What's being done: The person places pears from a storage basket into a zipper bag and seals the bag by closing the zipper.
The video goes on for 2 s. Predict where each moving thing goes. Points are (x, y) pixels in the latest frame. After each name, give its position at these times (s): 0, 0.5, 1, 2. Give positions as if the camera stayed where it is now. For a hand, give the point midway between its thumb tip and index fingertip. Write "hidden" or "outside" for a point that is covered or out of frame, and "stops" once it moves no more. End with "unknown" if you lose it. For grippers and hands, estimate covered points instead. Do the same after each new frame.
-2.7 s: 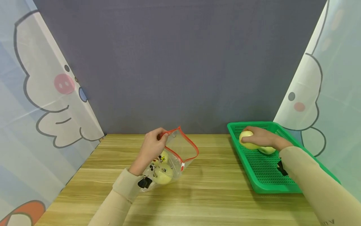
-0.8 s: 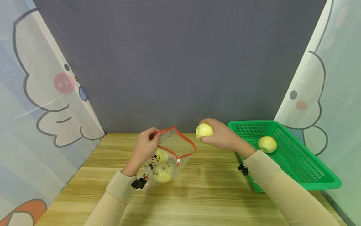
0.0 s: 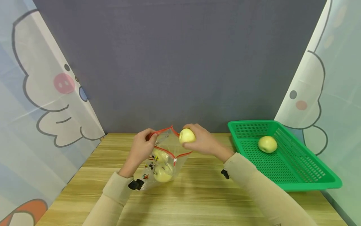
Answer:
yellow pear: (188, 137) (183, 143) (177, 161) (177, 161)

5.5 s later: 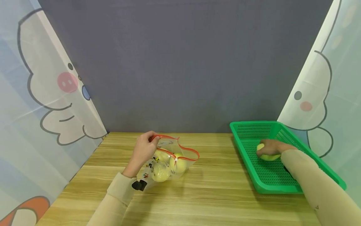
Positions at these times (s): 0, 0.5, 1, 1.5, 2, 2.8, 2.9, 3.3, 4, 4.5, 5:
yellow pear: (268, 151) (260, 144) (257, 139) (249, 133) (239, 129) (223, 133) (221, 134) (212, 136) (196, 138) (186, 144) (180, 148)
right hand: (264, 150) (256, 143) (252, 139) (246, 132) (237, 128) (221, 133) (219, 134) (209, 136) (192, 139) (181, 144) (175, 147)

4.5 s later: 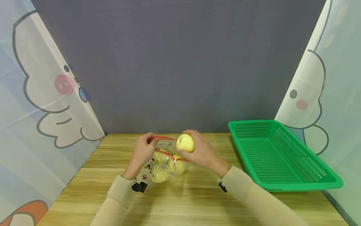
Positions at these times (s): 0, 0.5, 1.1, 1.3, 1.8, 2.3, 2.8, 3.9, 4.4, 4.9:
clear zipper bag with red seal: (164, 161) (163, 161) (165, 163) (166, 163) (169, 166) (175, 165) (170, 162) (177, 149) (187, 151) (192, 152)
yellow pear: (177, 164) (177, 164) (177, 164) (177, 164) (177, 164) (177, 164) (177, 164) (191, 160) (205, 164) (208, 166)
yellow pear: (185, 144) (180, 148) (177, 174) (177, 174) (177, 174) (177, 174) (177, 174) (171, 162) (182, 164) (186, 165)
left hand: (156, 141) (158, 141) (158, 141) (158, 142) (161, 146) (165, 161) (175, 192) (144, 140) (149, 132) (156, 132)
right hand: (180, 144) (174, 148) (171, 147) (175, 143) (176, 149) (179, 146) (181, 145) (208, 130) (221, 128) (229, 131)

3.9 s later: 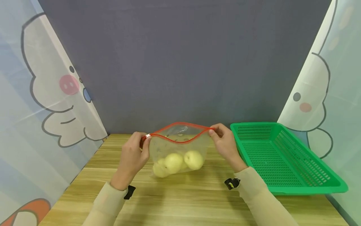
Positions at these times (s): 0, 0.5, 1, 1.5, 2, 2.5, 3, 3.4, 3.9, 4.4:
clear zipper bag with red seal: (179, 149) (189, 152) (194, 153) (193, 154) stops
yellow pear: (194, 160) (207, 165) (211, 167) (209, 168) (209, 170) (204, 171) hidden hidden hidden hidden
yellow pear: (174, 163) (184, 165) (188, 166) (187, 167) (187, 168) (186, 168) stops
left hand: (146, 140) (152, 132) (159, 133) stops
right hand: (210, 132) (224, 130) (231, 133) (229, 130) (204, 129) (175, 130) (166, 131) (162, 132) (159, 134) (159, 135)

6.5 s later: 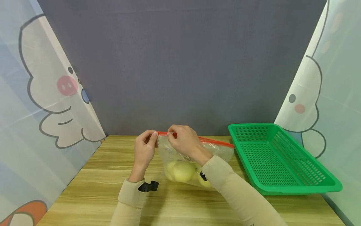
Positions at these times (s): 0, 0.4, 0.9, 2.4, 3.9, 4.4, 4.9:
yellow pear: (205, 178) (205, 177) (206, 177) (205, 172) (207, 169) stops
right hand: (166, 136) (168, 136) (171, 136) (182, 135) (187, 134) (190, 134) (192, 134)

